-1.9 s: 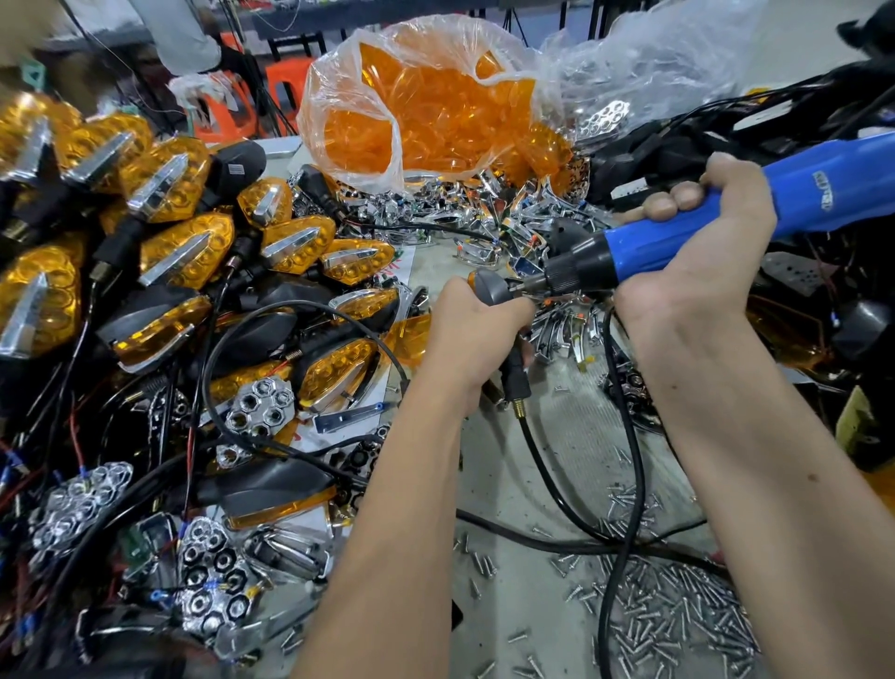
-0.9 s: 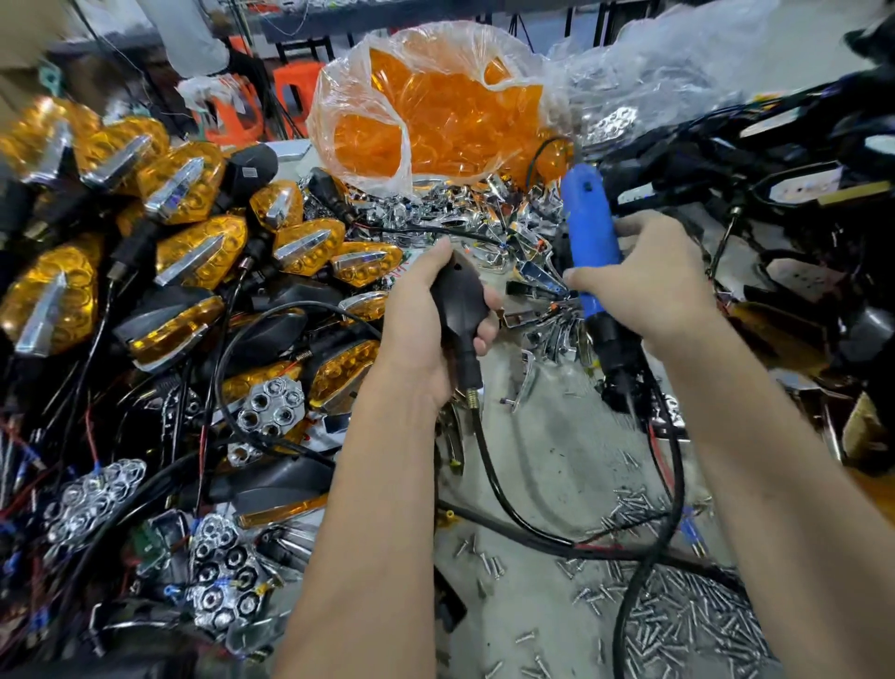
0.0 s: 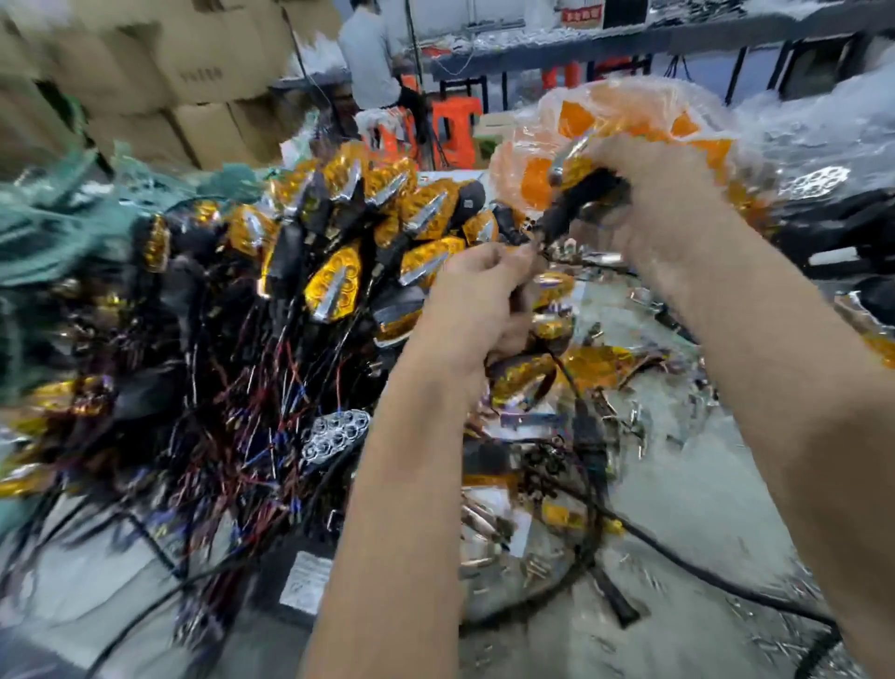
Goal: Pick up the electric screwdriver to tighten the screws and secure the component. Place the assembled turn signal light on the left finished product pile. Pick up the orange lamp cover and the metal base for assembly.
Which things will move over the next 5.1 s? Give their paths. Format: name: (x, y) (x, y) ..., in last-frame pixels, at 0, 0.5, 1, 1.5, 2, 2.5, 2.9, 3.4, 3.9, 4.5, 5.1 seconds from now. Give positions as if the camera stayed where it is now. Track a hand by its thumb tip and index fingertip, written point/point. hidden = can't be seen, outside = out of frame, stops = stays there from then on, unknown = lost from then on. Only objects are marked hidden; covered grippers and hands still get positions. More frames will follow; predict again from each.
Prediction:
assembled amber and black turn signal: (585, 185) (418, 167) stops
orange lamp cover: (877, 344) (877, 344) (877, 344) (877, 344) (879, 332) (872, 356) (882, 273) (686, 298) (636, 297) (636, 300) (628, 288)
left hand: (520, 253)/(531, 276) (346, 252)/(321, 260) (573, 272)/(569, 280) (652, 309)/(656, 310) (702, 304)/(701, 312) (713, 300)/(707, 311) (699, 291)/(691, 310) (682, 281)/(681, 296) (628, 278)/(628, 286) (622, 282)/(621, 291) (609, 268)/(612, 278)
right hand: (583, 154)/(569, 171) (415, 152)/(454, 108) (581, 270)/(578, 281) (690, 266)/(677, 273) (889, 347)/(873, 334) (864, 371)/(870, 366) (867, 288)/(865, 287) (702, 295)/(700, 296) (709, 398)/(672, 396) (669, 395)/(676, 381) (618, 403)/(617, 394)

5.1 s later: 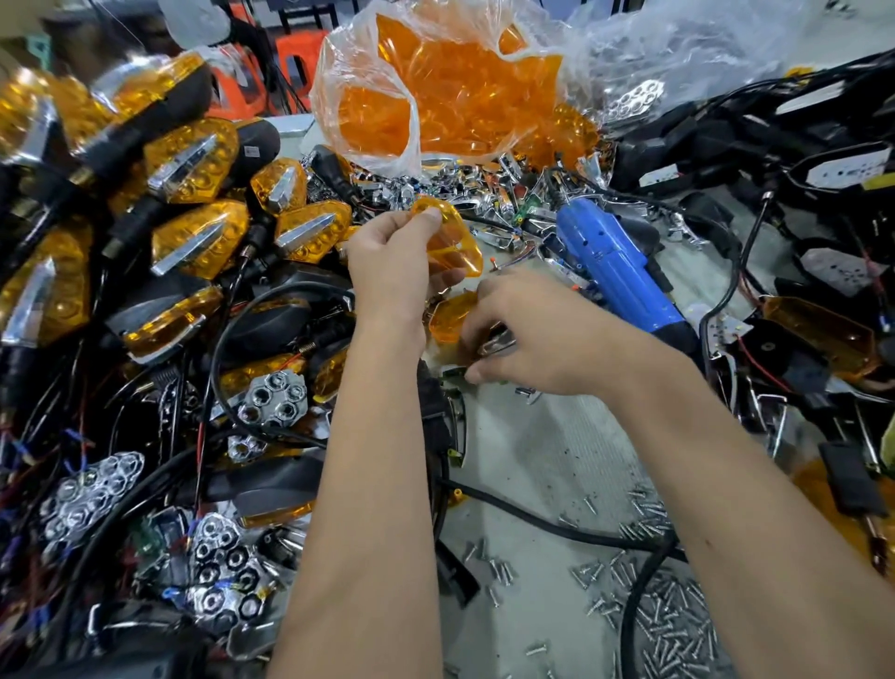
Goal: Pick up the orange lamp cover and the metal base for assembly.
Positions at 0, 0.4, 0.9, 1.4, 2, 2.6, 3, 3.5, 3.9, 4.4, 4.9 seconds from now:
orange lamp cover: (447, 238) (480, 253) (493, 259) (505, 263) (535, 245) (524, 257) (522, 263) (531, 296) (517, 417) (536, 427) (564, 390)
chrome trim strip: (495, 340) (526, 263) (534, 229) (533, 236) (551, 231) (547, 248) (543, 249) (553, 302) (517, 419) hidden hidden
left hand: (434, 216)/(437, 228) (463, 238)/(471, 241) (485, 219)/(492, 238) (503, 218)/(515, 242) (553, 284)/(541, 220) (540, 284)/(527, 269) (534, 286)/(515, 282) (538, 309)/(532, 280) (503, 244)/(507, 270) (455, 208)/(466, 237) (648, 199)/(638, 240)
right hand: (464, 371)/(464, 361) (529, 251)/(546, 248) (535, 238)/(536, 215) (521, 249)/(527, 197) (528, 261)/(533, 201) (533, 264)/(527, 254) (530, 265)/(531, 271) (561, 304)/(559, 303) (545, 350)/(538, 356) (477, 417)/(488, 392) (682, 250)/(693, 256)

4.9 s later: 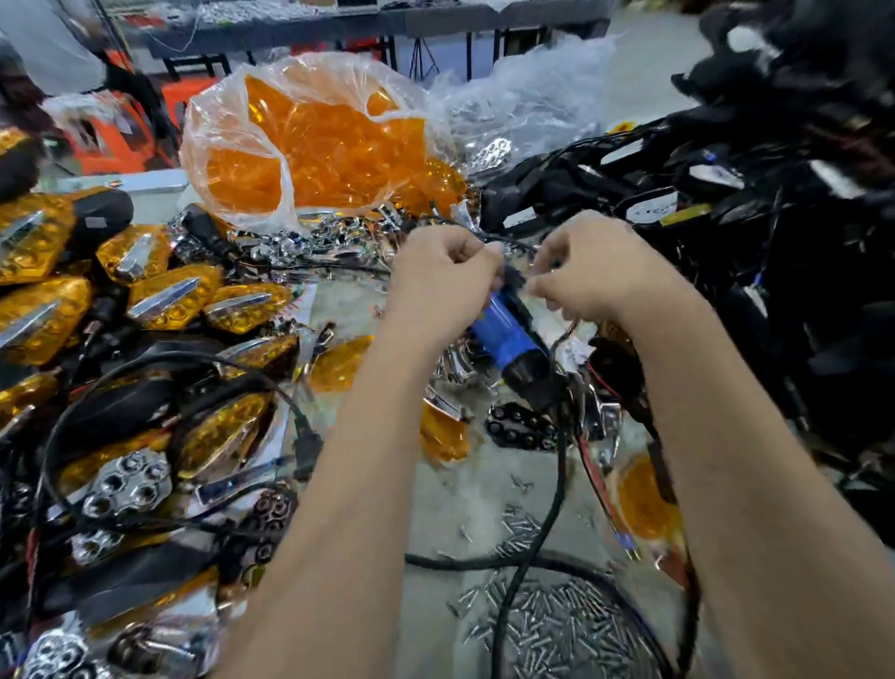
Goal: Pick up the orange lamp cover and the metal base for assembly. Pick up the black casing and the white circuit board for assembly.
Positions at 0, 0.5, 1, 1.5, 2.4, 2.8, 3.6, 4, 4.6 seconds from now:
black casing with white circuit board: (639, 289) (644, 286) (552, 204) (372, 236) (362, 341) (379, 316) (367, 320) (368, 321) (379, 330)
left hand: (489, 246)/(487, 281) (590, 269)/(596, 271) (531, 196)/(537, 218) (341, 208)/(356, 234) (369, 278)/(423, 330) (402, 321)/(405, 332) (400, 316)/(397, 332) (398, 318)/(395, 336) (403, 322)/(410, 339)
right hand: (529, 286)/(536, 290) (645, 308)/(638, 280) (548, 237)/(539, 200) (468, 288)/(488, 308) (392, 304)/(394, 305) (408, 278)/(410, 285) (408, 275)/(407, 284) (410, 275)/(407, 283) (409, 288)/(409, 295)

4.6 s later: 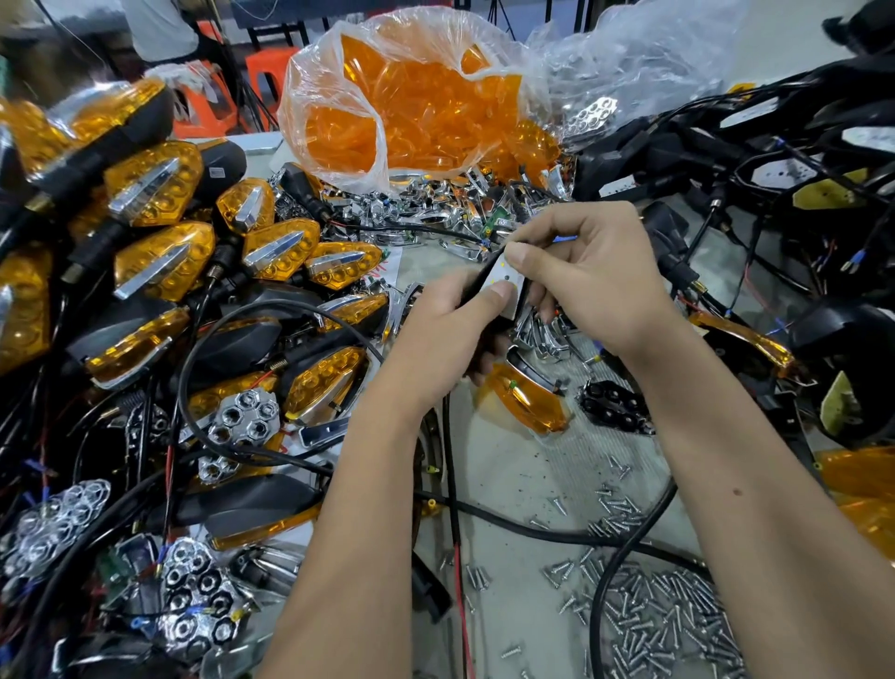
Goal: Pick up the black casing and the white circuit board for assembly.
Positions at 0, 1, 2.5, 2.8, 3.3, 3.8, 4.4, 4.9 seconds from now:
black casing with white circuit board: (499, 287) (488, 310) (416, 288) (385, 279) (340, 277) stops
orange lamp cover: (432, 333) (432, 333) (432, 333) (432, 333) (432, 333) (432, 333) (456, 372) (455, 381)
left hand: (502, 286)/(506, 304) (445, 229)/(497, 265) (407, 271)/(426, 286) (364, 266)/(384, 274) (324, 268)/(344, 265) (310, 266)/(333, 266) stops
right hand: (511, 252)/(511, 258) (499, 273)/(497, 270) (477, 231)/(477, 243) (414, 264)/(400, 271) (465, 304)/(465, 296) (373, 335)/(374, 297) (361, 282)/(399, 290) (359, 287)/(344, 271)

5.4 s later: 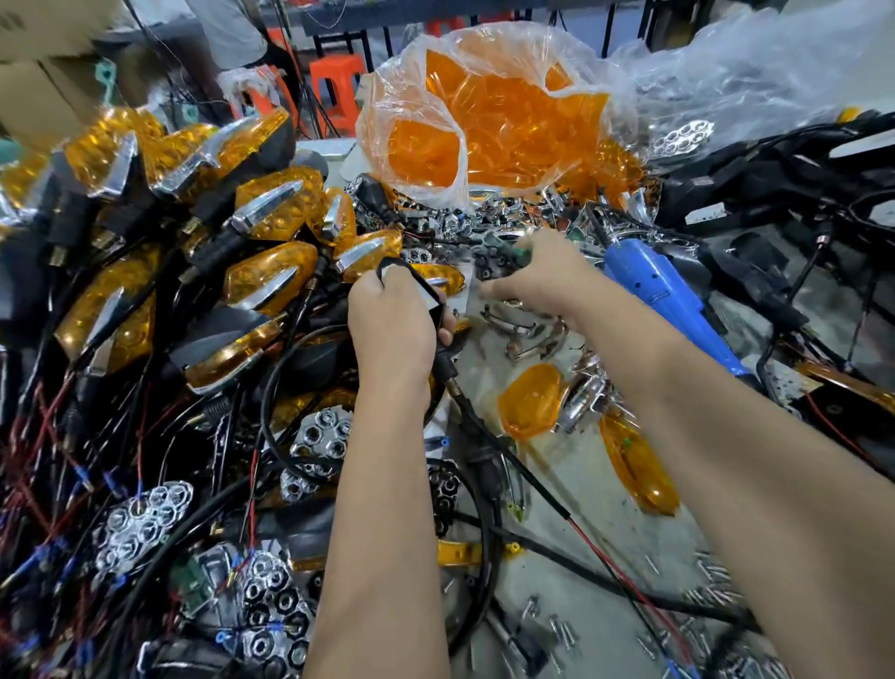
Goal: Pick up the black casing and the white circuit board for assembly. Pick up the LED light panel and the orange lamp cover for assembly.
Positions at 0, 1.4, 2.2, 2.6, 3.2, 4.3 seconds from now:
black casing with white circuit board: (418, 293) (542, 320) (574, 323) (587, 336) (595, 315) (588, 334)
chrome LED reflector panel: (499, 258) (637, 294) (634, 304) (645, 294) (674, 278) (653, 288)
left hand: (394, 283)/(412, 288) (535, 309)/(555, 319) (562, 304)/(596, 305) (592, 343)/(608, 305) (589, 326)/(595, 330) (578, 324)/(618, 324)
right hand: (478, 289)/(511, 274) (656, 236)/(647, 269) (636, 268)/(598, 264) (586, 298)/(590, 297) (614, 276)/(621, 279) (593, 298)/(602, 302)

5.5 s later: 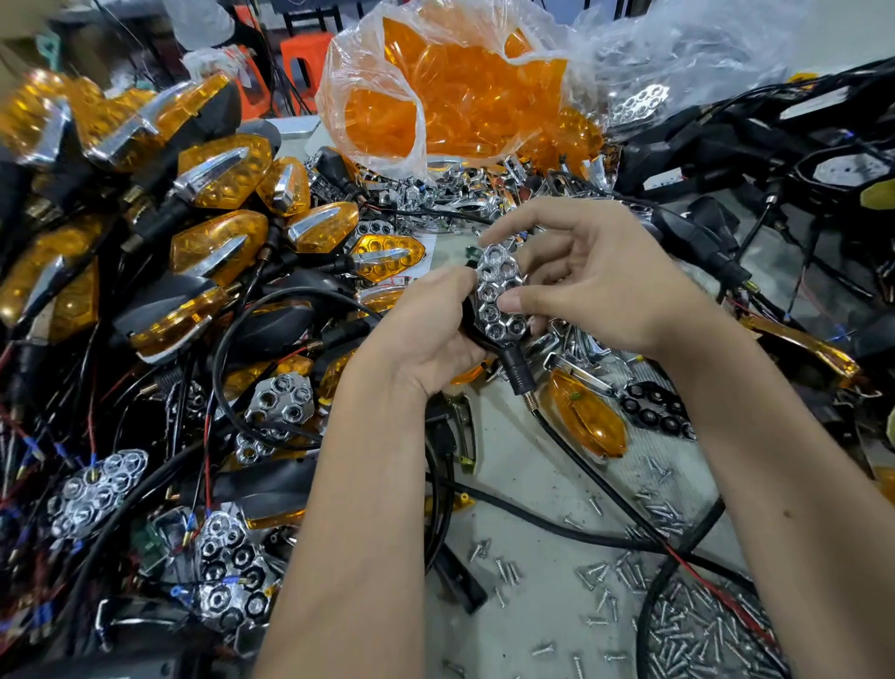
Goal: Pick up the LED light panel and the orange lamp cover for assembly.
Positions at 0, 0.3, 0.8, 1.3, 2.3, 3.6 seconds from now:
black casing with white circuit board: (492, 311) (491, 310) (488, 320) (495, 314) (503, 267) (509, 267)
chrome LED reflector panel: (499, 291) (497, 293) (488, 303) (496, 300) (497, 253) (505, 255)
left hand: (483, 292)/(508, 276) (485, 288)/(501, 280) (488, 296)/(510, 289) (485, 284)/(506, 286) (487, 236)/(512, 219) (497, 242)/(494, 240)
right hand: (507, 305)/(489, 250) (499, 307)/(484, 251) (491, 321)/(471, 258) (490, 301)/(479, 255) (492, 271)/(492, 277) (491, 277)/(500, 287)

